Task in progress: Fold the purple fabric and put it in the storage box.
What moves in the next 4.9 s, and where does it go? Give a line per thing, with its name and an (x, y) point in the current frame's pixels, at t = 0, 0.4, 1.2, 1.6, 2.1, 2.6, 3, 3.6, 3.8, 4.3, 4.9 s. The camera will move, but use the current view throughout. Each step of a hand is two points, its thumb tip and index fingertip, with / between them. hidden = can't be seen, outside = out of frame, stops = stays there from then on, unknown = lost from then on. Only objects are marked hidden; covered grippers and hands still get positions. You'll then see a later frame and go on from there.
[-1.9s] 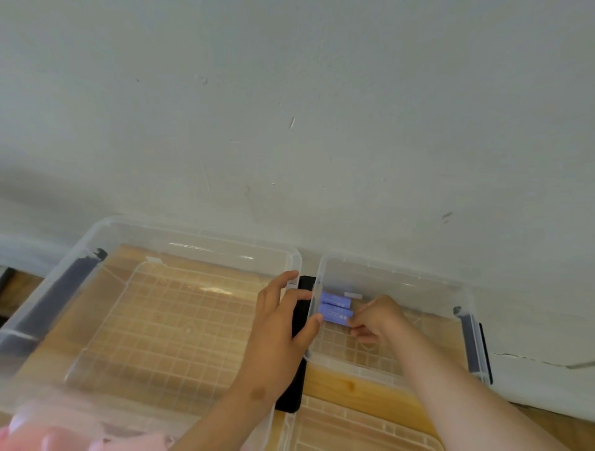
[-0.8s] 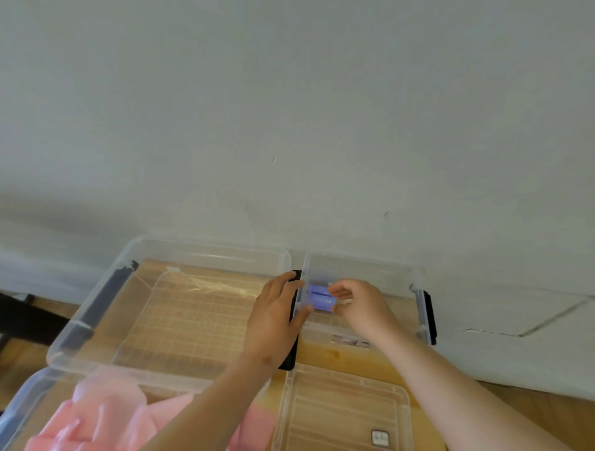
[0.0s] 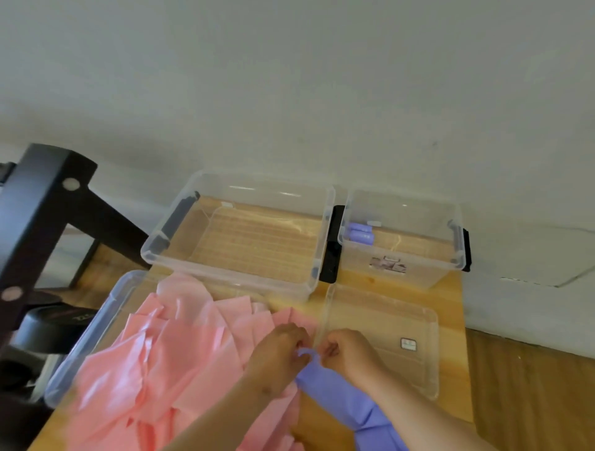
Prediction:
purple fabric band: (346, 402) (339, 408) (243, 160) hidden hidden hidden hidden hidden hidden hidden hidden
left hand: (306, 349)/(309, 342) (293, 366)/(288, 364) (222, 97)/(226, 66) unknown
right hand: (327, 358)/(316, 360) (322, 359)/(317, 363) (278, 97)/(284, 88) unknown

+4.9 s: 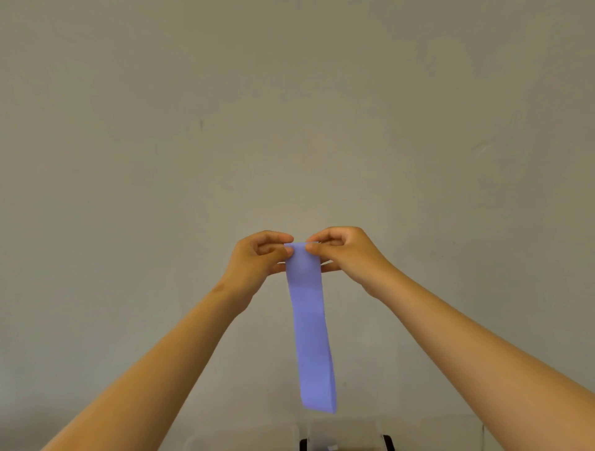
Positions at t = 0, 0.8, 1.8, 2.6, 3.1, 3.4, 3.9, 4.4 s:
purple fabric band: (311, 325) (315, 321) (318, 325) (307, 312) (309, 309) (315, 312) (323, 307) (315, 363)
left hand: (289, 251)/(292, 242) (301, 247)/(305, 244) (308, 268)/(300, 250) (298, 231)/(302, 245) (277, 228)/(281, 227) (319, 316)/(289, 258) (314, 304)/(313, 299) (294, 272)/(299, 281)
right hand: (307, 245)/(306, 245) (315, 250)/(317, 248) (316, 245)/(314, 258) (317, 228)/(312, 239) (300, 263)/(300, 260) (312, 240)/(311, 244) (323, 241)/(322, 247) (309, 258)/(308, 267)

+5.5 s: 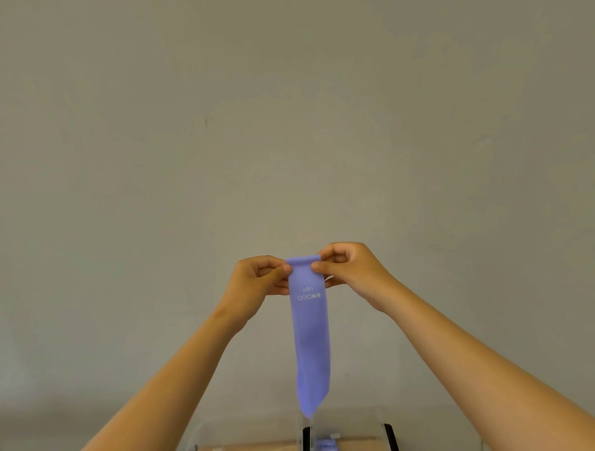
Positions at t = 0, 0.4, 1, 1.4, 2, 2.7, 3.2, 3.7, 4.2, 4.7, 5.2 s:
purple fabric band: (311, 333) (311, 335) (316, 347) (317, 363) (315, 390) (304, 389) (318, 364) (305, 397) (320, 366) (326, 396) (338, 393)
left hand: (287, 268)/(292, 272) (288, 266)/(292, 273) (288, 274)/(290, 282) (290, 290)/(299, 290) (296, 318)/(296, 321) (302, 321)/(298, 316) (300, 326)/(305, 323) (299, 323)/(299, 323) (306, 323)/(313, 327) (307, 328)/(308, 326) (304, 316)/(309, 323)
right hand: (312, 266)/(315, 264) (313, 267)/(318, 265) (316, 273)/(321, 274) (318, 287)/(320, 284) (314, 320)/(319, 319) (318, 317)/(314, 312) (318, 321)/(315, 323) (321, 325)/(315, 322) (313, 328)/(311, 325) (316, 330)/(313, 324) (313, 323)/(314, 321)

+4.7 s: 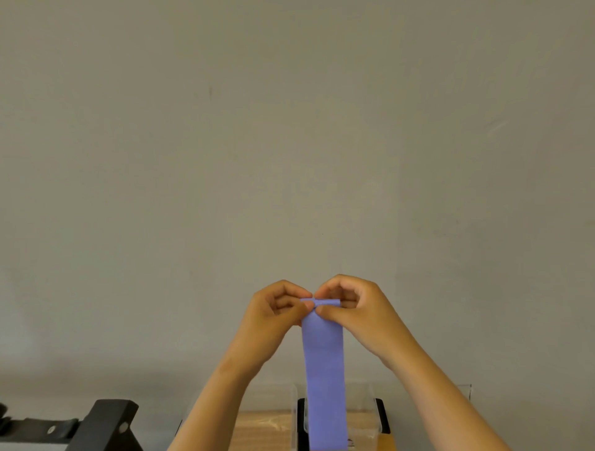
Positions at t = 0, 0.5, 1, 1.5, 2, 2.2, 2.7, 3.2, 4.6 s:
purple fabric band: (324, 367) (337, 365) (320, 335) (313, 346) (317, 353) (320, 330) (319, 344) (318, 336) (312, 344)
left hand: (309, 303)/(310, 301) (306, 291)/(311, 298) (304, 306)/(305, 297) (305, 298)/(308, 292) (295, 288)/(290, 293) (297, 285)/(293, 294) (298, 281)/(297, 289) (305, 291)/(296, 279) (305, 302)/(307, 295)
right hand: (317, 305)/(315, 299) (315, 298)/(316, 296) (315, 297)/(318, 293) (319, 303)/(318, 288) (317, 292)/(328, 285) (319, 288)/(330, 286) (321, 283)/(332, 287) (324, 283)/(326, 284) (320, 304)/(321, 286)

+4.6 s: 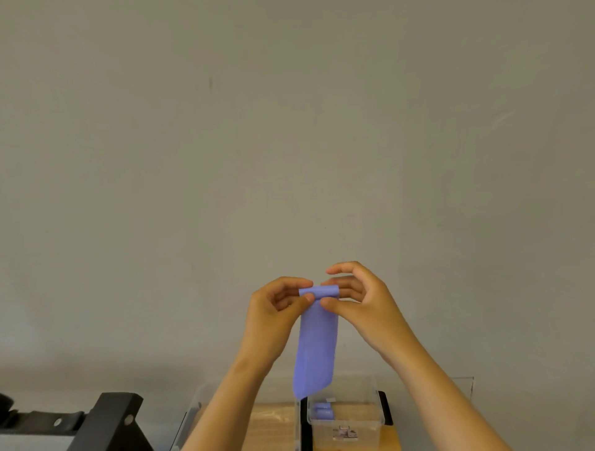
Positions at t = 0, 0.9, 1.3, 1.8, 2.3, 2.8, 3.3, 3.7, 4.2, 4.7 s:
purple fabric band: (317, 337) (324, 318) (320, 324) (321, 325) (323, 328) (327, 327) (326, 325) (326, 324) (323, 315) (322, 312)
left hand: (310, 295)/(312, 288) (308, 290)/(309, 281) (309, 288)/(308, 279) (305, 287)/(310, 284) (312, 298)/(314, 292) (312, 296)/(315, 295) (313, 298)/(313, 298) (312, 298)/(316, 295) (317, 314)/(314, 296) (318, 322)/(315, 308)
right hand: (324, 297)/(326, 279) (328, 288)/(331, 285) (326, 287)/(329, 283) (324, 295)/(323, 284) (330, 308)/(329, 282) (328, 300)/(329, 288) (328, 301)/(325, 289) (326, 302)/(326, 292) (324, 307)/(325, 299) (327, 307)/(333, 295)

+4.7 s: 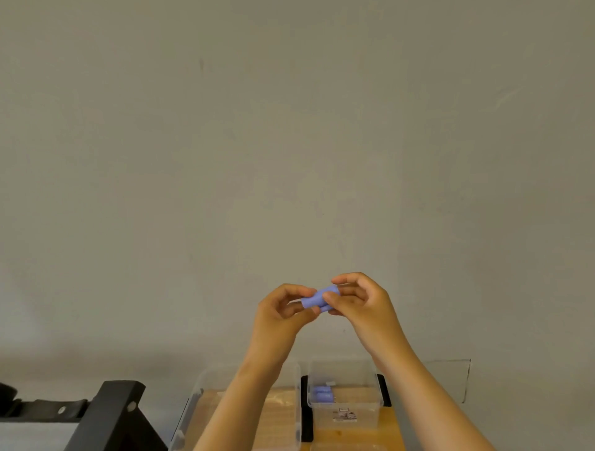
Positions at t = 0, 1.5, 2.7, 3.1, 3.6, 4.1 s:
purple fabric band: (320, 299) (316, 328) (326, 402) (325, 403) stops
left hand: (316, 308)/(312, 295) (314, 329)/(313, 331) (313, 382)/(309, 367) stops
right hand: (325, 293)/(331, 281) (324, 327)/(327, 321) (332, 403)/(332, 400) stops

